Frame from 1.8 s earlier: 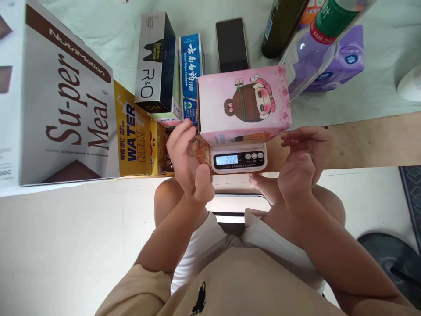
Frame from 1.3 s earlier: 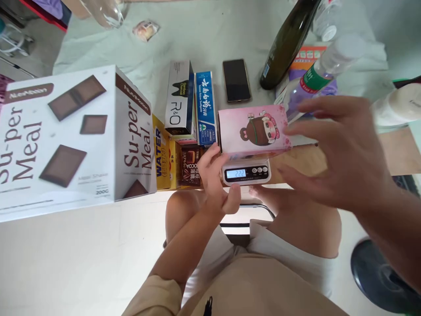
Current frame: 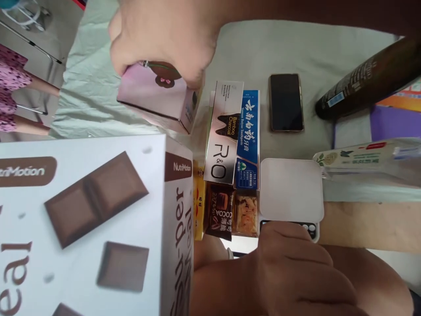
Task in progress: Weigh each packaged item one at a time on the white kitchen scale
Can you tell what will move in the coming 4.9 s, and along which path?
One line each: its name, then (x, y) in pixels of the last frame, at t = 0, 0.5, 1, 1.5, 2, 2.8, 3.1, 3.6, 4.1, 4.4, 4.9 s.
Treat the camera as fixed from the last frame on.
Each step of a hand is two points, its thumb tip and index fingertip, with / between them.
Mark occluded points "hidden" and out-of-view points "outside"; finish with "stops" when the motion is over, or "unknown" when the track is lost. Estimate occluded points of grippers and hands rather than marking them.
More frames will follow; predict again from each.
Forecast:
purple tissue pack: (385, 126) (385, 126) (385, 126) (385, 126) (385, 126) (376, 134) (377, 135) (379, 138) (414, 176) outside (383, 223)

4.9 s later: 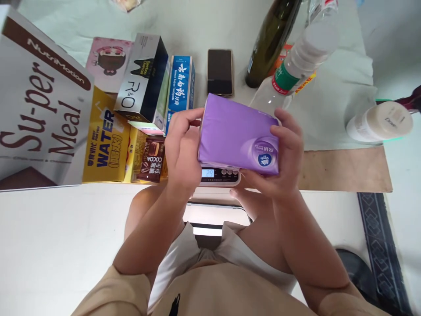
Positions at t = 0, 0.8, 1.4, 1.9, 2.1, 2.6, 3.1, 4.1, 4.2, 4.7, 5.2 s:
purple tissue pack: (239, 134) (209, 130) (209, 130) (209, 130) (209, 130) (209, 130) (207, 134) (83, 12) (90, 23) (98, 25) (98, 25)
left hand: (198, 123)/(211, 118) (165, 118)/(177, 113) (179, 117)/(184, 122) (171, 117)/(176, 119) (173, 116)/(175, 121) (177, 114)/(176, 121) (171, 131)/(182, 123) (28, 106)/(82, 65) (23, 99)/(77, 59) (76, 103)/(78, 53) (112, 104)/(129, 140)
right hand: (238, 168)/(263, 132) (250, 159)/(253, 135) (248, 159)/(247, 137) (258, 151)/(248, 134) (260, 151)/(251, 136) (257, 150)/(250, 137) (227, 173)/(237, 152) (106, 53)/outside (111, 60)/(108, 2) (118, 71)/outside (179, 124)/(202, 89)

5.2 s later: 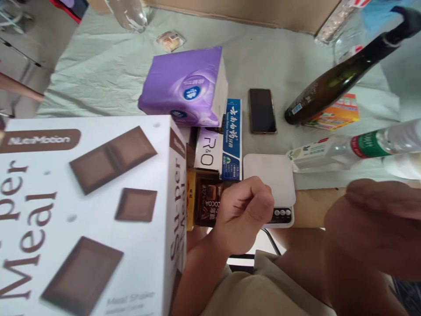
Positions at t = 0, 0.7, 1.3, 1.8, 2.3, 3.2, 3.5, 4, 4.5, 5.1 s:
clear water bottle with green label: hidden (380, 136) (317, 165) (313, 163) (313, 163) (366, 158) (299, 31) (242, 48) stops
left hand: (267, 195)/(263, 220) (287, 196)/(297, 186) (305, 215)/(306, 165) (309, 230)/(278, 148) (306, 226)/(280, 151) (296, 208)/(281, 161) (284, 198)/(276, 162) (273, 191)/(269, 156) (270, 179)/(266, 152) (320, 188)/(312, 174)
right hand: (325, 212)/(320, 164) (330, 171)/(374, 139) (300, 210)/(324, 166) (330, 204)/(331, 164) (322, 204)/(322, 161) (296, 185)/(321, 158) (268, 75)/(306, 17) (228, 90)/(238, 60) (267, 146)/(269, 136) (310, 104)/(351, 70)

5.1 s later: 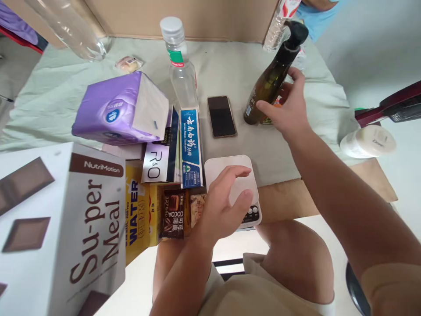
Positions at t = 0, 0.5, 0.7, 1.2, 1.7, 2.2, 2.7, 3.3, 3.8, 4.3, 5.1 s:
dark green pump bottle: (273, 79) (277, 96) (317, 114) (254, 162) (252, 170) (252, 167) (267, 169) (242, 122) (222, 125) (223, 130) (223, 130)
left hand: (252, 187)/(253, 174) (249, 189)/(249, 178) (245, 190)/(238, 169) (254, 214)/(231, 161) (249, 212)/(223, 161) (246, 214)/(220, 162) (261, 210)/(236, 159) (200, 194)/(198, 171) (199, 198)/(200, 174) (314, 198)/(303, 183) (369, 136)/(366, 132)
right hand: (256, 107)/(281, 74) (259, 120)/(282, 91) (274, 154)/(310, 115) (245, 207)/(249, 157) (280, 198)/(261, 157) (296, 187)/(277, 154) (242, 206)/(257, 164) (224, 160)/(243, 117) (217, 161)/(225, 124) (305, 161)/(315, 140) (351, 147)/(400, 137)

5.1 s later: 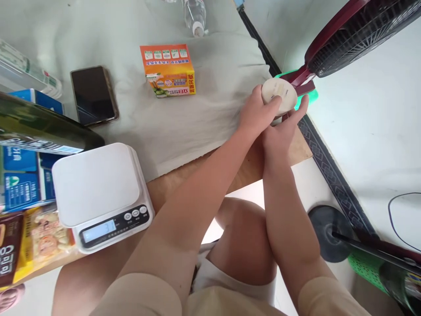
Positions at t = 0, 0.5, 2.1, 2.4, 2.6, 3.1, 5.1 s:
white Dove jar: (279, 98) (188, 132) (83, 192) (67, 203) outside outside hidden
left hand: (274, 99)/(271, 95) (182, 125)/(174, 117) (111, 212)/(52, 163) (93, 223)/(35, 167) outside unknown

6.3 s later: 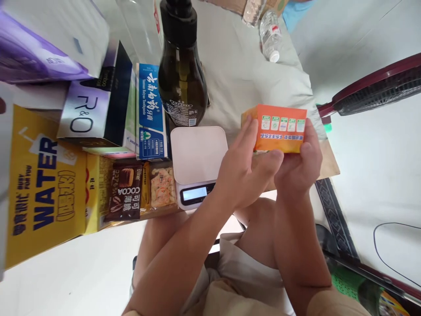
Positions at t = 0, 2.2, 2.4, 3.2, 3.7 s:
small orange box: (276, 129) (202, 148) (205, 152) (243, 130) (258, 121)
left hand: (278, 149)/(272, 122) (173, 177)/(171, 139) (181, 179)/(178, 139) (235, 169)/(238, 158) (253, 146)/(251, 147)

